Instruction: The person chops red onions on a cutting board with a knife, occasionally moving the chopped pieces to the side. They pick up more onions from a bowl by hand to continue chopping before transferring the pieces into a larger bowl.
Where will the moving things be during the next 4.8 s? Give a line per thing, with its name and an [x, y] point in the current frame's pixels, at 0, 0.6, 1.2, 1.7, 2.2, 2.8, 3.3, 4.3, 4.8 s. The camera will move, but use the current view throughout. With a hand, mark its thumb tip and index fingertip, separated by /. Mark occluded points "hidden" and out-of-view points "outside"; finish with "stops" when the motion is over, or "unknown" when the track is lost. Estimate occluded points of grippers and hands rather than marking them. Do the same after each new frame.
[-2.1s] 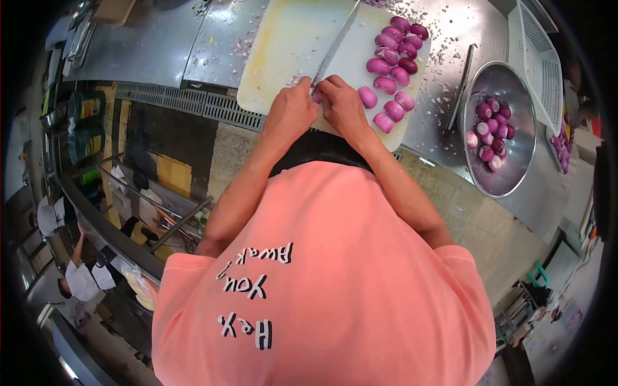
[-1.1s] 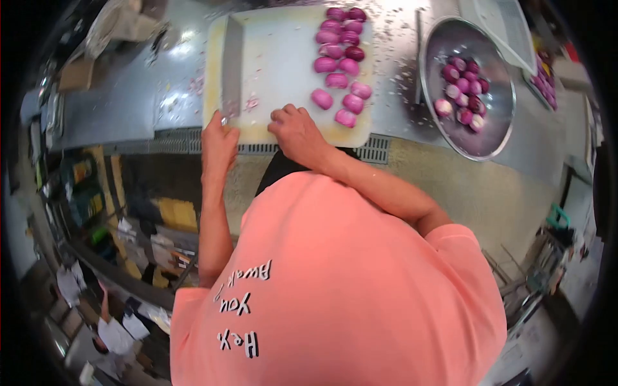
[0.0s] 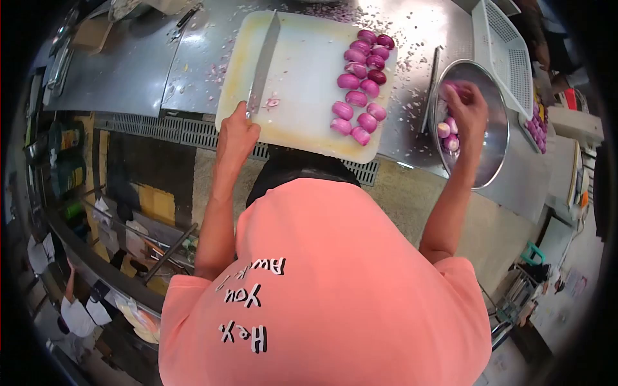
large steel kitchen knife: [262, 71] [287, 103] [285, 78] [299, 67] [311, 66] [274, 59] [254, 68] [279, 81] [300, 78]
red onion half: [454, 90] [310, 86] [291, 109] [290, 109] [294, 111] [282, 121] [352, 140] stops
small red onion piece: hidden [301, 92] [292, 86] [284, 81] [284, 81] [284, 81] [284, 81] [283, 118] [283, 119]
left hand: [251, 122]/[248, 109] [259, 161]/[254, 154] [266, 130]/[260, 124] [280, 119]/[275, 109] [291, 119]/[287, 104] [258, 117]/[257, 105] [245, 118]/[243, 107] [253, 134]/[249, 125] [273, 133]/[269, 120]
right hand: [445, 86]/[452, 82] [311, 82]/[308, 76] [293, 112]/[289, 97] [300, 105]/[295, 101] [302, 109]/[300, 105] [286, 119]/[286, 110] [356, 153]/[350, 143] [287, 119]/[284, 112] [294, 117]/[290, 114]

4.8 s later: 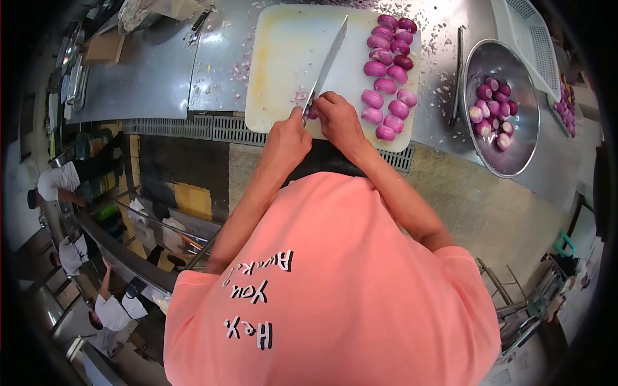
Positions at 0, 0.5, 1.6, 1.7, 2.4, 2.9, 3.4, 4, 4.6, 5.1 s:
large steel kitchen knife: [324, 69] [329, 67] [269, 60] [268, 57] [268, 73] [287, 56] [280, 56] [282, 66] [293, 68] [299, 71]
small red onion piece: [312, 112] [312, 110] [305, 83] [309, 72] [320, 78] [319, 79] [303, 72] [297, 64] stops
left hand: [304, 127]/[297, 114] [308, 126]/[301, 115] [260, 102]/[253, 107] [257, 96]/[254, 105] [255, 123]/[252, 124] [278, 100]/[274, 106] [271, 95]/[267, 100] [272, 109]/[267, 113] [273, 115]/[268, 117] [273, 119]/[267, 120]
right hand: [323, 109]/[319, 106] [326, 110]/[322, 108] [301, 93]/[299, 85] [302, 83]/[300, 76] [327, 81]/[321, 71] [328, 80]/[322, 76] [316, 74]/[304, 68] [306, 68]/[296, 63] [310, 72]/[303, 66] [313, 72]/[310, 68]

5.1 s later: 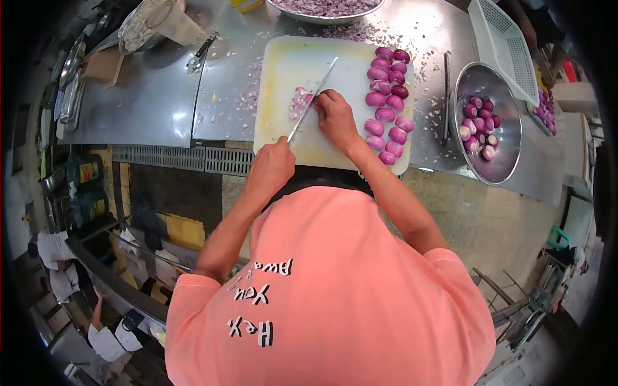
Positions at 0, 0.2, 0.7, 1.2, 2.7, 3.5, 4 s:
large steel kitchen knife: [311, 102] [312, 102] [309, 98] [302, 97] [322, 96] [293, 102] [318, 107]
small red onion piece: [308, 98] [307, 98] [303, 96] [308, 97] [301, 91] stops
red onion half: hidden hidden hidden hidden [463, 133] [326, 97] [334, 93]
left hand: [286, 149]/[281, 150] [288, 146]/[283, 146] [288, 141]/[282, 144] [286, 141]/[280, 142] [298, 135]/[295, 136] [280, 141]/[277, 140] [293, 158]/[287, 157]
right hand: [321, 104]/[319, 99] [320, 105]/[318, 102] [320, 100]/[317, 98] [321, 102]/[316, 99] [467, 134]/[472, 126] [329, 102]/[323, 86] [339, 91]/[334, 88]

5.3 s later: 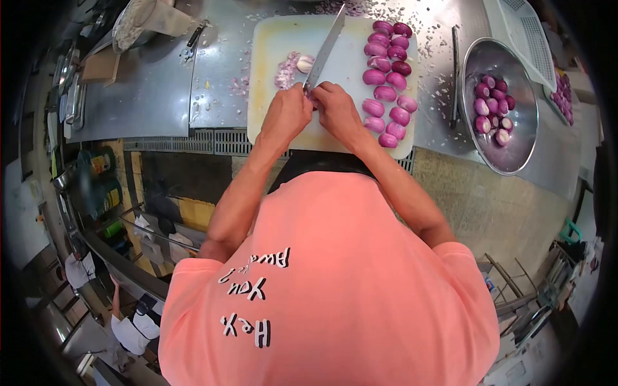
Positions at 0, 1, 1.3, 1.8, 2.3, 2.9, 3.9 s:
large steel kitchen knife: [323, 54] [330, 60] [331, 60] [275, 51] [258, 80] [278, 76] [308, 67]
red onion half: [313, 99] [315, 100] [317, 100] [308, 97] [365, 24] stops
dark red onion half: [305, 65] [305, 65] [305, 65] [305, 65] [305, 65] [302, 105] [300, 110]
left hand: [304, 96]/[298, 98] [311, 105]/[306, 105] [313, 103]/[307, 103] [264, 104]/[264, 105] [259, 129]/[259, 130] [270, 119]/[266, 120] [290, 112]/[287, 112]
right hand: [321, 100]/[315, 97] [325, 101]/[322, 100] [325, 101]/[322, 99] [301, 99]/[311, 92] [332, 34]/[327, 23] [307, 108]/[304, 99] [308, 110]/[302, 108]

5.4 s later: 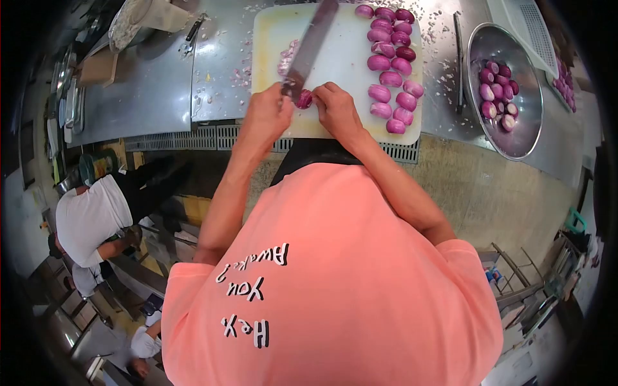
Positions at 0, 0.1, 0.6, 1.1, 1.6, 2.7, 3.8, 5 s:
large steel kitchen knife: [307, 52] [285, 48] [277, 67] [305, 69] [296, 81] [300, 56] [316, 49] [264, 61]
dark red onion half: [304, 99] [302, 97] [359, 19] stops
red onion half: hidden hidden hidden [486, 94] [459, 46] [311, 84] [310, 94] [340, 38]
left hand: [286, 98]/[285, 92] [273, 96]/[274, 88] [271, 117]/[274, 114] [293, 115]/[293, 111] [280, 125]/[283, 123] [287, 99]/[283, 102] [301, 97]/[298, 97] [260, 109]/[260, 109]
right hand: [316, 99]/[315, 97] [307, 98]/[310, 92] [368, 15]/[358, 3] [484, 93]/[484, 83] [454, 49]/[454, 38] [312, 85]/[308, 75] [318, 93]/[314, 91] [340, 38]/[339, 32]

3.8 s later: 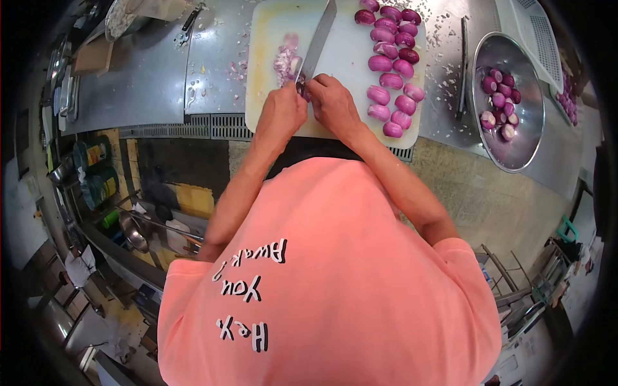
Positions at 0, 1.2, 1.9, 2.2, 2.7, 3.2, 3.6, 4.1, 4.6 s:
large steel kitchen knife: [316, 46] [261, 57] [290, 58] [306, 47] [308, 49] [316, 50] [305, 46] [283, 51] [299, 61]
red onion half: [307, 93] [342, 35] [356, 29] stops
red onion half: [295, 67] [295, 67] [300, 94] [301, 94] [302, 95] [306, 93] [303, 92] [358, 46] [360, 46]
left hand: [298, 95]/[295, 95] [255, 107]/[254, 107] [276, 106]/[270, 108] [292, 96]/[286, 98] [293, 100]/[288, 100] [298, 97]/[294, 97] [288, 91]/[286, 91] [271, 104]/[273, 103] [287, 104]/[284, 102]
right hand: [315, 92]/[311, 89] [342, 35]/[341, 29] [311, 90]/[305, 81] [311, 86]/[306, 84] [312, 86]/[309, 84] [318, 89]/[312, 86] [318, 86]/[316, 83] [361, 46]/[355, 35] [479, 114]/[484, 110]

